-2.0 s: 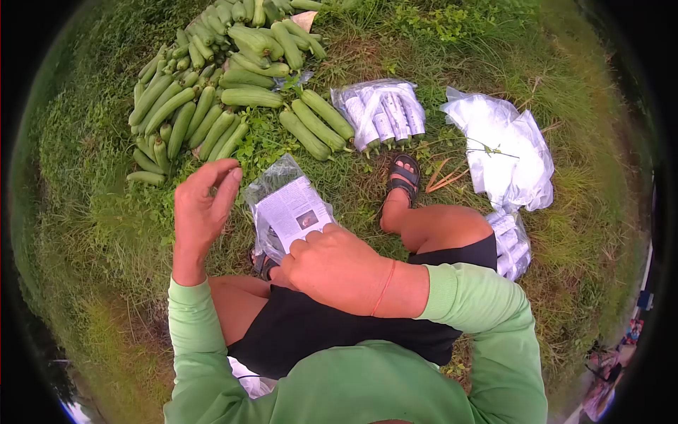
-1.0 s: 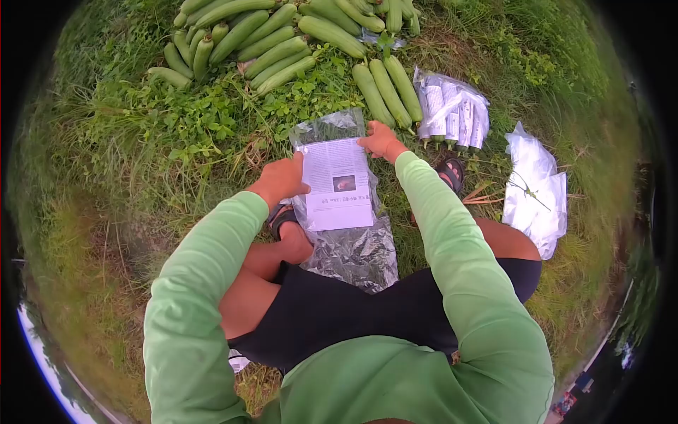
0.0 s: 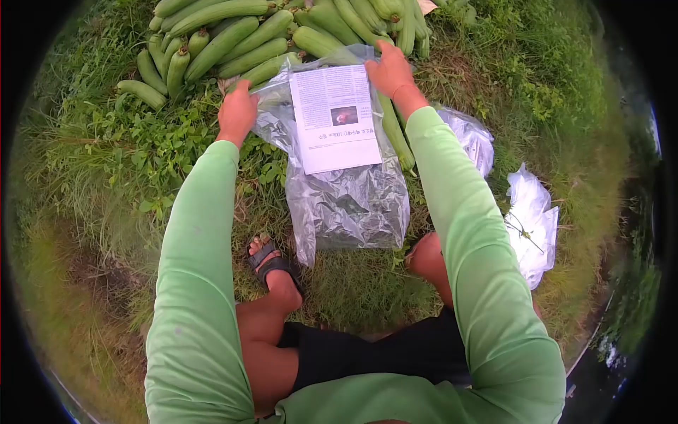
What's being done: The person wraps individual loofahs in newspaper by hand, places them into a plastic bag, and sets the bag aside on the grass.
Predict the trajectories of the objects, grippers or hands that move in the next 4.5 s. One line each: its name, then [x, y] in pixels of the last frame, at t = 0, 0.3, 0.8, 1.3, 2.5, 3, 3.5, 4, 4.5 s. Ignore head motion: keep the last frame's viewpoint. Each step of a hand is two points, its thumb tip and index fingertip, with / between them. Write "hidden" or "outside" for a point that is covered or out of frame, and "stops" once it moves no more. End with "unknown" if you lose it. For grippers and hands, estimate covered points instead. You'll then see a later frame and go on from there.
left hand: [257, 95]/[248, 85] [250, 91]/[244, 76] [214, 55]/[212, 41] [241, 221]/[240, 208] outside [163, 290]/[179, 282] [156, 355]/[171, 337] [177, 324]/[194, 310] [238, 328]/[249, 316]
right hand: [370, 59]/[375, 44] [296, 164]/[293, 142] [427, 134]/[426, 124] [533, 182]/[529, 170] [499, 229]/[499, 219] [501, 234]/[502, 223] [545, 245]/[544, 230] [477, 304]/[476, 302] [465, 315]/[467, 310]

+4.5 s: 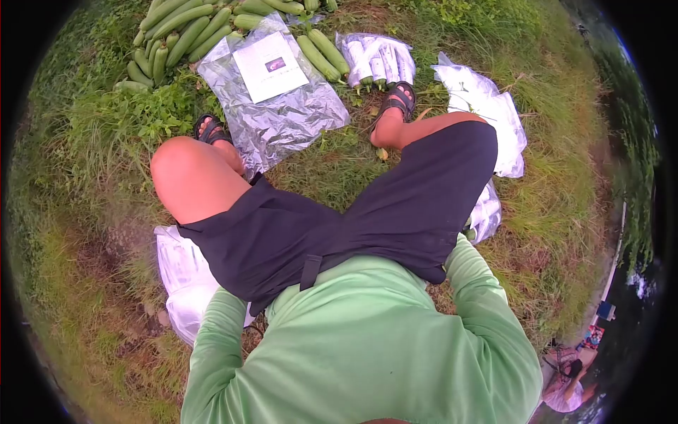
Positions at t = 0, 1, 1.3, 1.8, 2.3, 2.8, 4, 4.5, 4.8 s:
long green loofah: [182, 19] [182, 19] [182, 19] [182, 19] [182, 19] [182, 19] [234, 26] [265, 50] [287, 52]
low brown stool: hidden hidden hidden [320, 197] [310, 167] [323, 186] stops
left hand: [200, 189]/[212, 185] [202, 166]/[210, 165] [223, 191]/[229, 198] [227, 181]/[232, 195] [211, 145]/[218, 157] [180, 39]/[178, 33] [222, 23]/[240, 27] [261, 50]/[266, 55] [275, 104]/[275, 94]
right hand: [438, 189]/[439, 186] [428, 160]/[428, 148] [347, 96]/[345, 85] [294, 28]/[308, 25] [341, 76]/[344, 68] [427, 123]/[429, 117] [261, 38]/[264, 44] [265, 56]/[267, 62] [286, 61]/[289, 65]

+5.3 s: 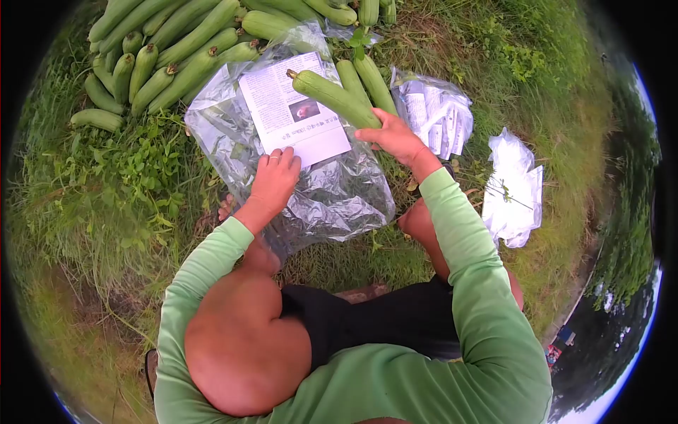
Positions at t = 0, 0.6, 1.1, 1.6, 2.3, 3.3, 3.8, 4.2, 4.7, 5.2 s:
stack of newspaper sheets: [292, 112] [286, 114] [288, 113] [282, 166] stops
long green loofah: [336, 100] [326, 112] [304, 128] [289, 128] [293, 127] [293, 127] [293, 127] [290, 128] [296, 128] [296, 128]
newspaper sheet with text and small photo: [292, 112] [288, 113] [288, 110] [285, 110] [283, 113] stops
left hand: [295, 176]/[297, 163] [283, 177]/[285, 171] [272, 180]/[277, 173] [268, 180]/[273, 173] [266, 180]/[273, 170] [263, 163]/[268, 143] [265, 161]/[267, 137] [261, 166]/[269, 152] [262, 166]/[268, 156] [263, 167]/[269, 158]
right hand: [356, 135]/[358, 116] [346, 144]/[351, 126] [333, 147]/[332, 121] [315, 153]/[312, 135] [311, 171]/[313, 158] [313, 148]/[308, 148] [307, 152]/[299, 146] [315, 128]/[315, 120] [396, 101]/[400, 93] [390, 139]/[392, 135]

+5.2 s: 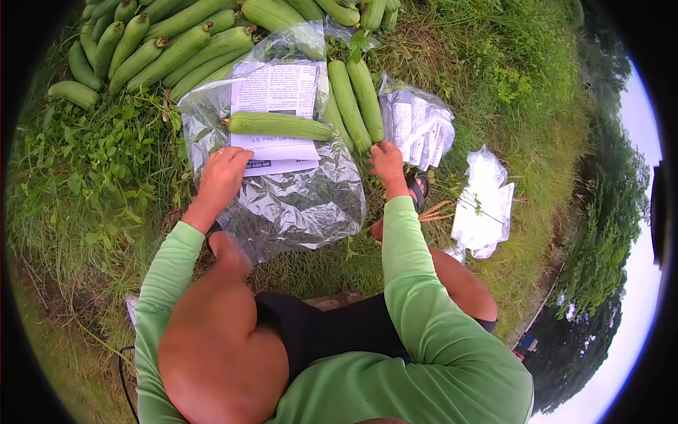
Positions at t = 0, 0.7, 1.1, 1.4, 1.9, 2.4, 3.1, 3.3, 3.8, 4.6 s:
long green loofah: [281, 125] [281, 125] [281, 125] [281, 125] [281, 125] [281, 125] [272, 130] [265, 135] [264, 142] [302, 161]
newspaper sheet with text and small photo: [274, 106] [273, 108] [271, 109] [272, 107] [270, 106] [270, 105] [271, 108] [269, 112] [271, 114] [305, 157]
left hand: [242, 163]/[250, 154] [243, 165]/[250, 156] [246, 163]/[249, 155] [248, 161]/[250, 155] [245, 165]/[241, 142] [225, 139]/[225, 131] [252, 138]/[257, 121] [254, 141]/[254, 133] [258, 131]/[254, 129] [284, 166]/[296, 141]
right hand: [372, 146]/[374, 141] [365, 163]/[370, 160] [378, 171]/[380, 171] [296, 157]/[297, 151] [284, 152]/[282, 151] [278, 150]/[280, 148] [280, 146]/[280, 144] [279, 141]/[279, 139] [276, 149]/[275, 138] [304, 177]/[308, 159]

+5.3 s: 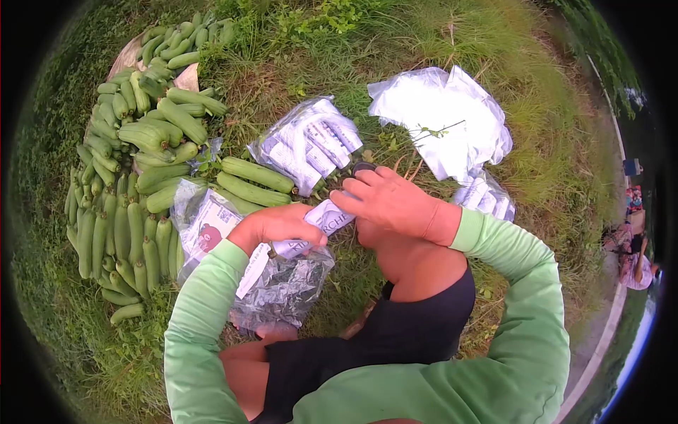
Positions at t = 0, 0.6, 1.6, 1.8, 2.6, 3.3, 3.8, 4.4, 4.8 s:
long green loofah: [318, 224] [368, 152] [339, 118] [339, 118] hidden hidden hidden hidden hidden
thick green loofah: [143, 136] [143, 136] [143, 136] [143, 136] [137, 141] [212, 275] [216, 249] [228, 252] [227, 252]
newspaper sheet with text and small photo: [318, 224] [368, 152] [339, 118] [339, 118] hidden hidden hidden hidden hidden
newspaper sheet with red advertisement: [215, 235] [215, 235] [215, 235] [215, 235] [215, 235] [215, 235] [230, 249] [215, 244] [216, 241]
left hand: [324, 241]/[322, 238] [326, 127]/[314, 120] [234, 257]/[233, 244] [217, 271]/[214, 262] [219, 263]/[219, 253] [223, 280]/[228, 266] [228, 269]/[212, 254] [231, 270]/[224, 247] [230, 260]/[226, 244]
right hand: [368, 215]/[340, 194] [387, 185]/[385, 160] [376, 157]/[378, 142] [352, 169]/[352, 160] [136, 148]/[153, 128] [235, 281]/[231, 273] [256, 266]/[254, 264] [253, 262]/[255, 262] [241, 250]/[241, 249]

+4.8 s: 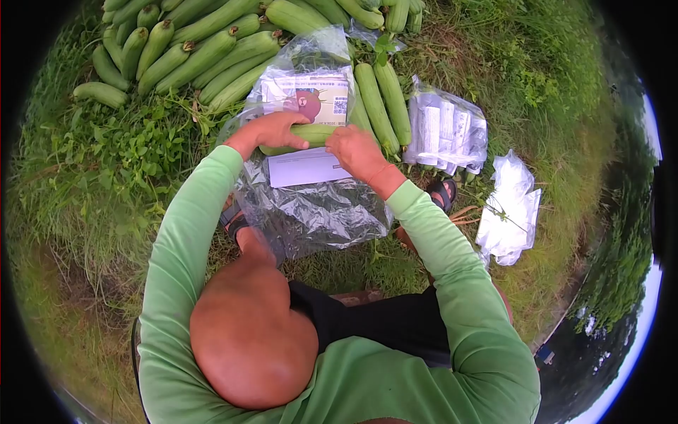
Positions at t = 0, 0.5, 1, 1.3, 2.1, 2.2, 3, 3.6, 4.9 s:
thick green loofah: [309, 136] [310, 128] [303, 128] [343, 169] [451, 263] [471, 245] [478, 154] [476, 137] hidden
newspaper sheet with red advertisement: [309, 114] [308, 114] [303, 124] [333, 166] [433, 254] [457, 237] [471, 151] [468, 132] hidden
plastic bag of wrapped loofahs: [447, 129] [447, 129] [447, 129] [447, 129] [447, 129] [447, 129] [460, 132] [469, 136] [456, 134]
left hand: [306, 147]/[308, 125] [302, 125]/[300, 113] [296, 137]/[298, 107] [315, 143]/[340, 121] [451, 296]/[455, 253] [464, 268]/[482, 229] [487, 169]/[492, 163] [491, 176]/[492, 170] [291, 196]/[292, 180]
right hand: [331, 150]/[332, 150] [321, 129]/[320, 118] [313, 138]/[311, 118] [334, 145]/[320, 149] [467, 278]/[479, 252] [472, 275]/[483, 236] [480, 173]/[479, 164] [469, 162]/[479, 148] [450, 210]/[450, 204]

